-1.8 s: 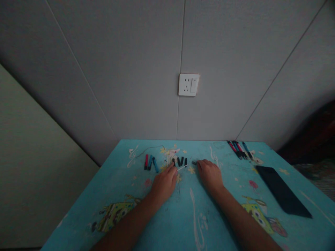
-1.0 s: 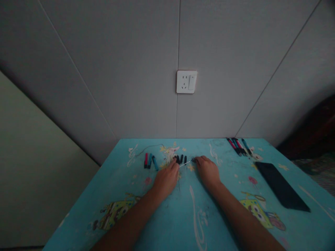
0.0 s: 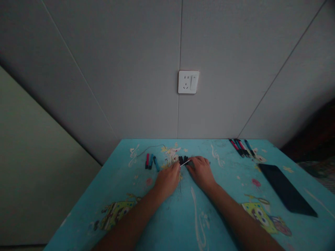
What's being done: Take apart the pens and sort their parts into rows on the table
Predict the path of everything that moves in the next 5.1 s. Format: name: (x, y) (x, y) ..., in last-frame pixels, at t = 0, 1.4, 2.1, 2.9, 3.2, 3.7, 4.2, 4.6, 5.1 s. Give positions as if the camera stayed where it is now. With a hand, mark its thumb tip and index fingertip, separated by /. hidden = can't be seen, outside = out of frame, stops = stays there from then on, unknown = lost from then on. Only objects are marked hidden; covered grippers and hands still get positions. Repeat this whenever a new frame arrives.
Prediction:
white ink refill: (185, 163) (182, 166) (171, 161) stops
left hand: (179, 169)/(181, 165) (173, 170)/(175, 169) (172, 168)/(170, 172) (172, 170)/(168, 169) (169, 171)/(167, 170) (170, 171)/(171, 166) (172, 174)/(174, 166) (171, 174)/(174, 168) (174, 173)/(175, 169)
right hand: (189, 166)/(188, 161) (197, 166)/(191, 162) (194, 167)/(188, 162) (192, 171)/(186, 168) stops

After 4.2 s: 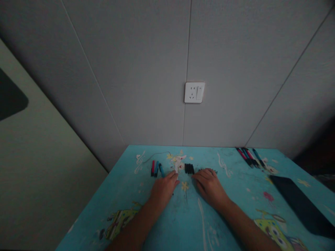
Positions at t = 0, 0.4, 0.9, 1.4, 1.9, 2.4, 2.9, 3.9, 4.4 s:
red pen barrel: hidden hidden hidden (180, 184) (190, 181) (196, 178) (195, 177) (163, 166) (163, 166)
left hand: (177, 183)/(180, 175) (176, 183)/(180, 177) (180, 182)/(180, 178) (183, 184)/(190, 183) (188, 187)/(191, 185) (188, 190)/(191, 190) (190, 191)/(189, 190) (197, 210)/(201, 207) (189, 191)/(189, 189)
right hand: (198, 181)/(192, 178) (198, 181)/(192, 178) (198, 181)/(191, 178) (184, 198)/(183, 194) (197, 178)/(194, 177) (203, 175)/(202, 172) (202, 177)/(202, 172) (172, 177)/(167, 175) (191, 191)/(186, 189)

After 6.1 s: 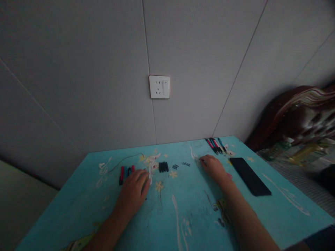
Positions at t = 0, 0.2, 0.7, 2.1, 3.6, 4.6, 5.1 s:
pen with black grip: (211, 146) (211, 146) (211, 146) (211, 145) (165, 189) (163, 191) (162, 189)
left hand: (149, 181)/(151, 174) (149, 183)/(154, 175) (151, 184)/(154, 179) (154, 182)/(154, 179) (162, 195)/(166, 186) (162, 196)/(166, 190) (160, 193)/(161, 188)
right hand: (203, 161)/(201, 161) (204, 161)/(202, 161) (200, 160)/(198, 159) (216, 154)/(218, 152) (172, 185)/(173, 191) (169, 192)/(170, 191) (168, 191)/(168, 188)

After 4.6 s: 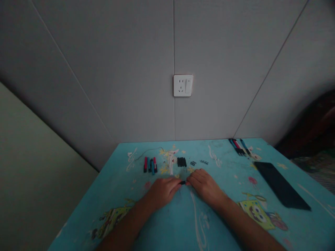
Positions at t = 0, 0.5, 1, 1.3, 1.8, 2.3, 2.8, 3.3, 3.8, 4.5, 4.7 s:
right hand: (187, 185)/(188, 184) (187, 184)/(186, 182) (187, 184)/(184, 181) (187, 183)/(184, 185) (188, 180)/(184, 181) (208, 166)/(204, 164) (214, 166)/(211, 161) (212, 166)/(209, 164) (190, 183)/(190, 187) (187, 183)/(186, 182) (187, 185)/(186, 178)

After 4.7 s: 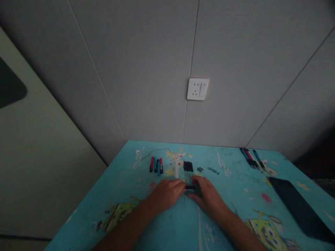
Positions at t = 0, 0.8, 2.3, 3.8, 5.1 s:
black pen grip: hidden hidden (191, 181) (187, 194) (186, 190)
white ink refill: hidden hidden (185, 184) (188, 185) (181, 174)
left hand: (184, 191)/(184, 189) (184, 190)/(188, 186) (184, 187)/(184, 187) (185, 188)/(183, 188) (178, 178)/(177, 181)
right hand: (193, 192)/(191, 185) (192, 190)/(191, 187) (198, 181)/(194, 185) (207, 174)/(204, 170) (190, 195)/(187, 185)

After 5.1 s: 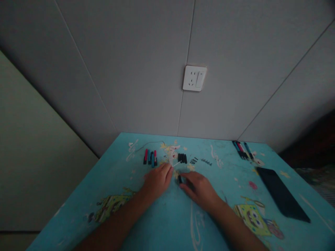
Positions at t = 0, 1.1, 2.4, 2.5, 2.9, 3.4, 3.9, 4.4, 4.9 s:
black pen grip: (180, 180) (181, 169) (175, 158) stops
white ink refill: (175, 165) (182, 176) (174, 158) (175, 159) (179, 169) (190, 173) (188, 172) (172, 159) (173, 156)
left hand: (172, 169)/(171, 172) (180, 180)/(178, 179) (174, 163)/(173, 163) (174, 163)/(173, 164) (178, 171)/(176, 173) (179, 180)/(182, 180) (178, 178)/(178, 180) (172, 167)/(168, 173) (173, 167)/(172, 164)
right hand: (183, 185)/(181, 176) (185, 174)/(185, 169) (181, 182)/(178, 184) (181, 182)/(177, 185) (183, 179)/(179, 175) (197, 171)/(193, 174) (195, 170)/(193, 173) (193, 173)/(188, 169) (192, 174)/(187, 172)

